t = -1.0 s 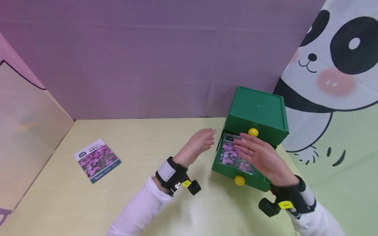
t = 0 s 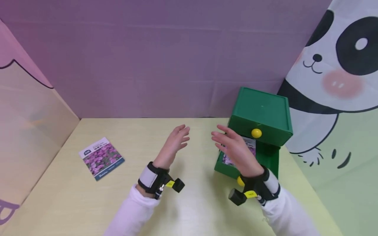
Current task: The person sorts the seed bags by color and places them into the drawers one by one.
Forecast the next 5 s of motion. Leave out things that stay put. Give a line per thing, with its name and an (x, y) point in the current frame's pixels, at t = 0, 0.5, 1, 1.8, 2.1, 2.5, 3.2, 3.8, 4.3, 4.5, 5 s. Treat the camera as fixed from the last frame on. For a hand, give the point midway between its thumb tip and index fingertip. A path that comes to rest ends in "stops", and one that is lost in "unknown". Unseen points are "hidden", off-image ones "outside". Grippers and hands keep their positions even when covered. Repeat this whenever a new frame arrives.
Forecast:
left hand: (188, 126) (175, 125) (162, 127) (136, 136) (128, 137) (116, 138) (96, 148) (84, 156) (78, 164) (78, 166) (77, 169)
right hand: (218, 130) (206, 131) (196, 131) (178, 135) (171, 136) (161, 137) (153, 138) (144, 141) (140, 147) (138, 149) (138, 153)

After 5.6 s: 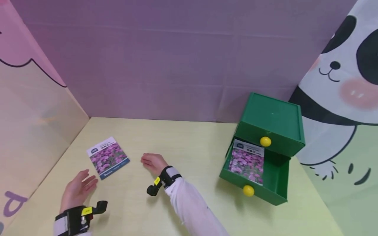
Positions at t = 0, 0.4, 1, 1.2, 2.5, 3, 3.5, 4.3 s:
pink flower seed packet: (108, 157) (108, 157) (108, 157) (108, 157) (110, 158) (110, 158) (109, 155) (110, 147)
left hand: (88, 169) (89, 170) (89, 170) (88, 171) (98, 175) (98, 174) (97, 172) (97, 166)
right hand: (144, 156) (141, 156) (137, 157) (134, 157) (130, 161) (128, 162) (127, 162) (128, 155)

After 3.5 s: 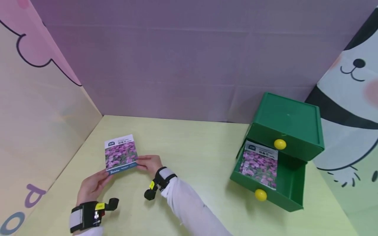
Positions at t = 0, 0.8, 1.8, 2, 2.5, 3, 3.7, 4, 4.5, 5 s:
pink flower seed packet: (121, 154) (122, 146) (129, 133) (131, 131) (135, 129) (142, 125) (152, 125) (158, 125) (166, 124) (166, 125)
left hand: (109, 170) (109, 163) (114, 150) (115, 148) (118, 145) (124, 142) (135, 141) (141, 140) (148, 140) (148, 140)
right hand: (137, 160) (139, 153) (147, 143) (149, 141) (153, 138) (159, 137) (170, 137) (174, 138) (183, 138) (184, 139)

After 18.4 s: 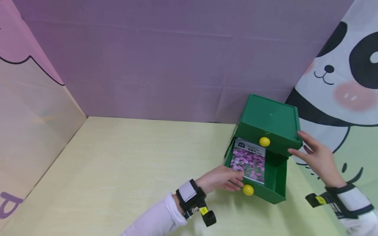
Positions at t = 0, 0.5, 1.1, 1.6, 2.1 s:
left hand: (244, 177) (243, 183) (244, 185) (246, 187) (248, 186)

